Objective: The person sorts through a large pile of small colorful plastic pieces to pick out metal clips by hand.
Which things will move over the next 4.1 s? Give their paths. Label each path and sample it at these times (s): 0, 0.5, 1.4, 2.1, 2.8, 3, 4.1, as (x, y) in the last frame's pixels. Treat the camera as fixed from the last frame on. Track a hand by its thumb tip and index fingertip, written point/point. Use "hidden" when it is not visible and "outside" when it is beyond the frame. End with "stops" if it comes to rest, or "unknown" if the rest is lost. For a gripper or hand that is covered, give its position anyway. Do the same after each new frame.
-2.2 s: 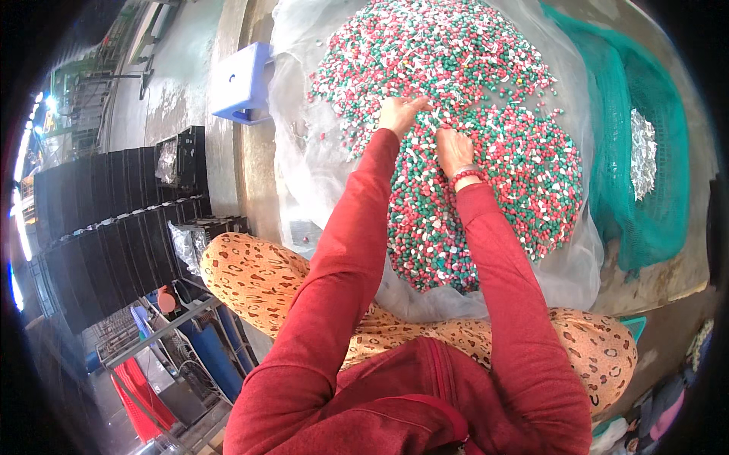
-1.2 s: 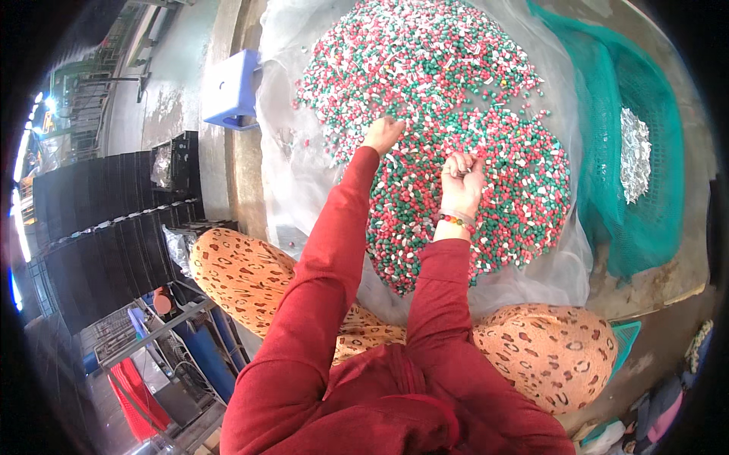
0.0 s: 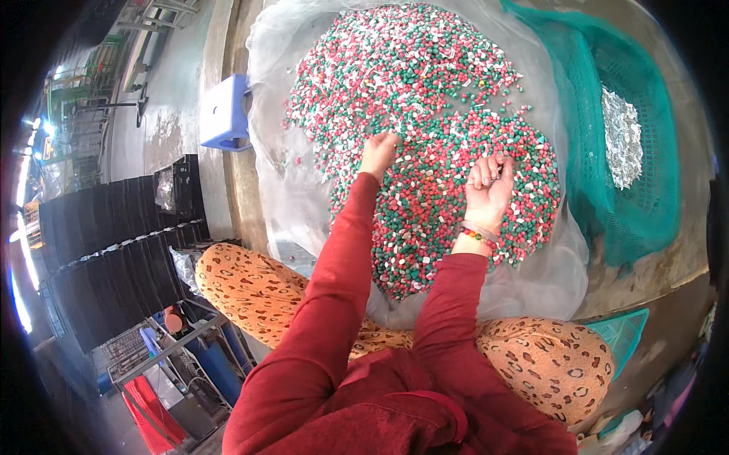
bunch of small metal clips: (498, 172) (513, 179) (511, 175) (506, 168) (443, 169) hidden hidden
left hand: (397, 139)/(395, 144) (447, 129)/(438, 132) (412, 144)/(408, 139) (400, 116)/(389, 121) (417, 140)/(414, 133) (454, 168)/(459, 162) (398, 121)/(392, 122)
right hand: (513, 158)/(503, 163) (531, 164)/(520, 170) (524, 156)/(515, 165) (519, 151)/(509, 161) (469, 146)/(440, 137) (477, 153)/(454, 140) (422, 119)/(432, 109)

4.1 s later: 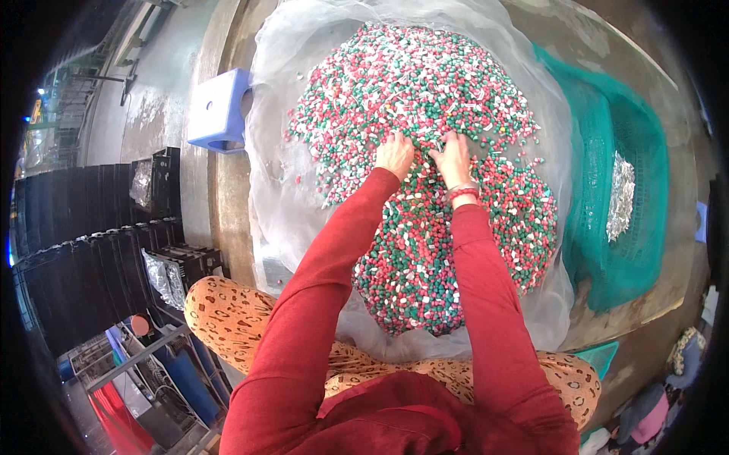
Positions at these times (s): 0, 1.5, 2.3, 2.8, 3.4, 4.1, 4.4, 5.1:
left hand: (409, 147)/(402, 147) (407, 148)/(404, 150) (375, 126)/(382, 131) (397, 145)/(395, 147) (465, 162)/(462, 155) (438, 155)/(456, 143) (436, 166)/(438, 162) (415, 148)/(406, 143)
right hand: (435, 150)/(445, 141) (453, 180)/(456, 176) (465, 177)/(459, 169) (482, 170)/(470, 165) (491, 180)/(469, 165) (516, 197)/(508, 220) (517, 195)/(510, 218) (517, 199)/(509, 212)

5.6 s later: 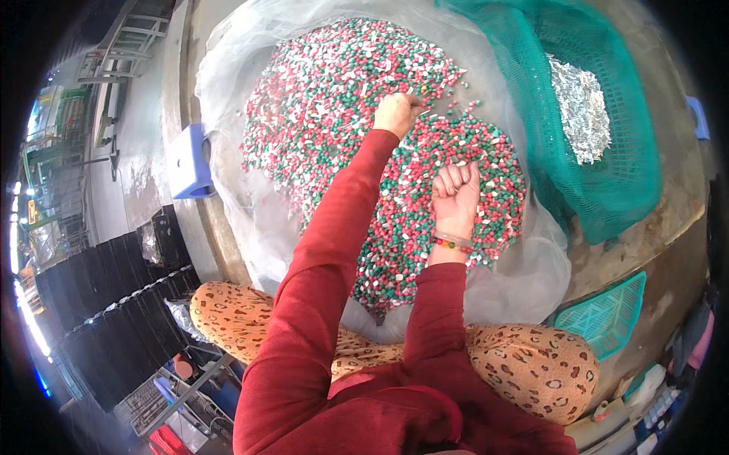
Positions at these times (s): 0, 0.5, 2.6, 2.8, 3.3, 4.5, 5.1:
left hand: (424, 111)/(419, 108) (451, 153)/(452, 143) (425, 190)/(430, 186) (432, 187)/(431, 182) (424, 159)/(423, 138) (354, 154)/(357, 153) (389, 197)/(390, 187)
right hand: (477, 161)/(466, 182) (475, 160)/(459, 154) (510, 150)/(503, 157) (514, 160)/(506, 164) (478, 160)/(465, 156) (419, 162)/(416, 162) (420, 170)/(423, 165)

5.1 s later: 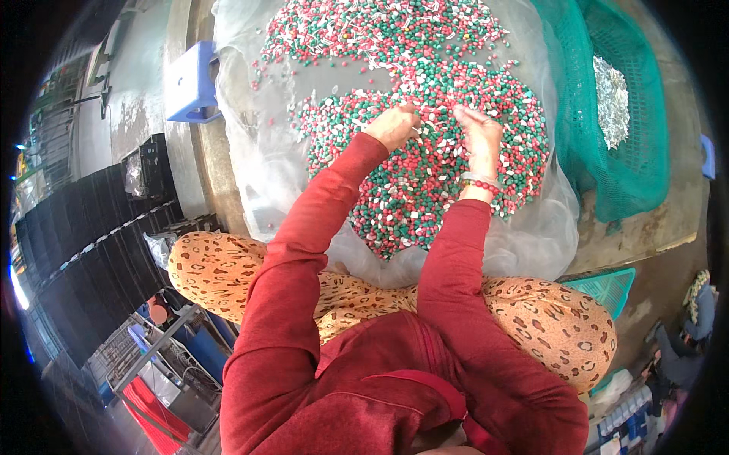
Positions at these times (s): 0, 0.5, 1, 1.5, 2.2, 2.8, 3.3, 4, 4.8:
left hand: (416, 136)/(417, 126) (399, 94)/(404, 93) (377, 91)/(386, 86) (418, 76)/(418, 81) (330, 82)/(336, 83) (391, 122)/(383, 119) (379, 111)/(377, 105) (404, 127)/(391, 139) (434, 84)/(428, 79)
right hand: (456, 114)/(458, 110) (477, 111)/(470, 108) (427, 121)/(426, 118) (475, 109)/(457, 118) (436, 129)/(438, 122) (439, 130)/(439, 125) (428, 137)/(434, 141) (521, 93)/(517, 104) (562, 120)/(557, 106)

